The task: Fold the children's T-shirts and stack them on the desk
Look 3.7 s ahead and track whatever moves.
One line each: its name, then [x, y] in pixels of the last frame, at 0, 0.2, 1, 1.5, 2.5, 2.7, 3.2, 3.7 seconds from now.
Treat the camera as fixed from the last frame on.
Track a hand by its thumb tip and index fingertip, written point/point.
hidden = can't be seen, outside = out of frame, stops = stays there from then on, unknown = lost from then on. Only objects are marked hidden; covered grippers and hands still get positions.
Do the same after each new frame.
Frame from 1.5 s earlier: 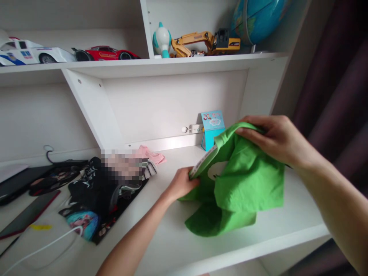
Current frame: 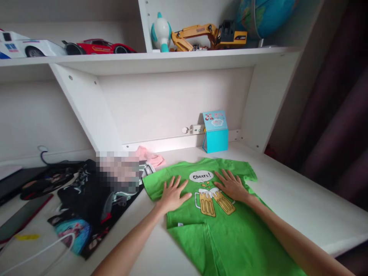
green Cheers T-shirt: [219, 215] [216, 211] [218, 207] [217, 204] [214, 207] [217, 205] [221, 206] [224, 200]
left hand: [191, 194]/[188, 180] [189, 186]/[186, 174] [192, 196]/[190, 180] [193, 196]/[191, 180] [162, 163]/[165, 164] [148, 164]/[150, 165] [163, 170]/[162, 170] [156, 171]/[156, 170]
right hand: [215, 183]/[216, 172] [214, 178]/[215, 168] [222, 173]/[225, 164] unknown

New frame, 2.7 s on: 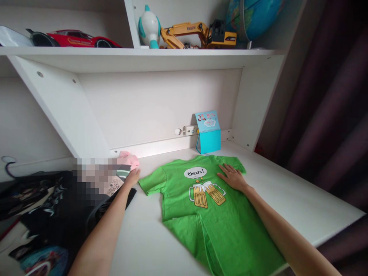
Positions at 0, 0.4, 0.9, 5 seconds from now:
green Cheers T-shirt: [214, 209] [219, 209] [221, 203] [219, 217]
left hand: [140, 170]/[142, 171] [157, 177]/[156, 176] [149, 178]/[149, 176] outside
right hand: [219, 174]/[220, 165] [224, 174]/[225, 165] [193, 216]/[191, 201] [178, 248]/[176, 217]

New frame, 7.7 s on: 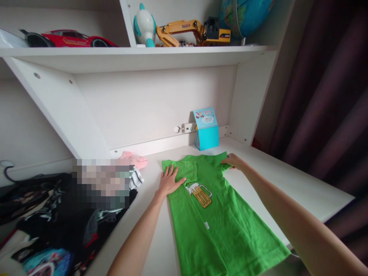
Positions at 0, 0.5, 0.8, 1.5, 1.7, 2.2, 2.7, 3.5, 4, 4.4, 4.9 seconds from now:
green Cheers T-shirt: [212, 209] [204, 214] [204, 213] [203, 209] [200, 207] [198, 203] [199, 205] [200, 213] [201, 216] [198, 210] [196, 205]
left hand: [185, 179]/[178, 167] [180, 181]/[178, 170] [173, 172]/[176, 168] [185, 177]/[181, 168] [185, 176]/[176, 167] [180, 173]/[172, 164] [178, 172]/[170, 163] [196, 180]/[191, 170] outside/[214, 275] unknown

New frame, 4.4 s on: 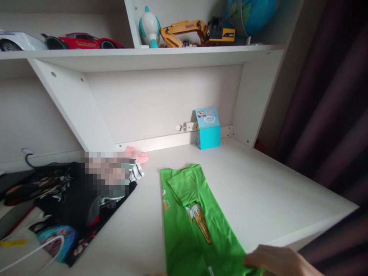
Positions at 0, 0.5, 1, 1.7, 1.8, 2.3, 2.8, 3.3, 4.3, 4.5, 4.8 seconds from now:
green Cheers T-shirt: [190, 204] [189, 199] [187, 196] [186, 194] [185, 191] [189, 179] [188, 196] [196, 201] stops

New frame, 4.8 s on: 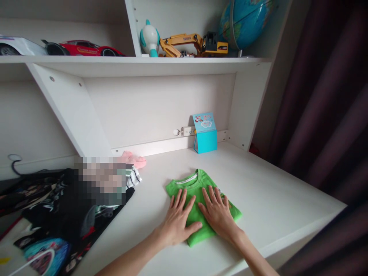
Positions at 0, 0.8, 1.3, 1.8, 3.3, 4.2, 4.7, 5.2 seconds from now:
green Cheers T-shirt: [198, 203] [243, 190] [261, 181] hidden [266, 178] stops
grey and green striped T-shirt: [102, 209] [102, 209] [102, 209] hidden [125, 123] [175, 190] [183, 197] [195, 179]
left hand: [201, 221]/[195, 195] [197, 235]/[197, 203] unknown
right hand: [199, 204]/[203, 189] [244, 190]/[242, 177] [254, 184]/[260, 174] unknown

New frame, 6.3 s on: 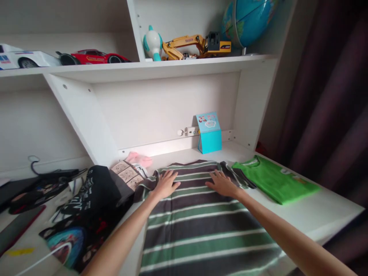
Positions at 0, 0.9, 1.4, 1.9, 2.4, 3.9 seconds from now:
grey and green striped T-shirt: [201, 219] [204, 206] [203, 209] [203, 208] [204, 208] [212, 206]
right hand: [208, 180]/[208, 171] [219, 161]/[221, 161] [214, 169]/[214, 164] [220, 147]/[220, 145] [197, 185]/[198, 172] [192, 241]/[189, 242]

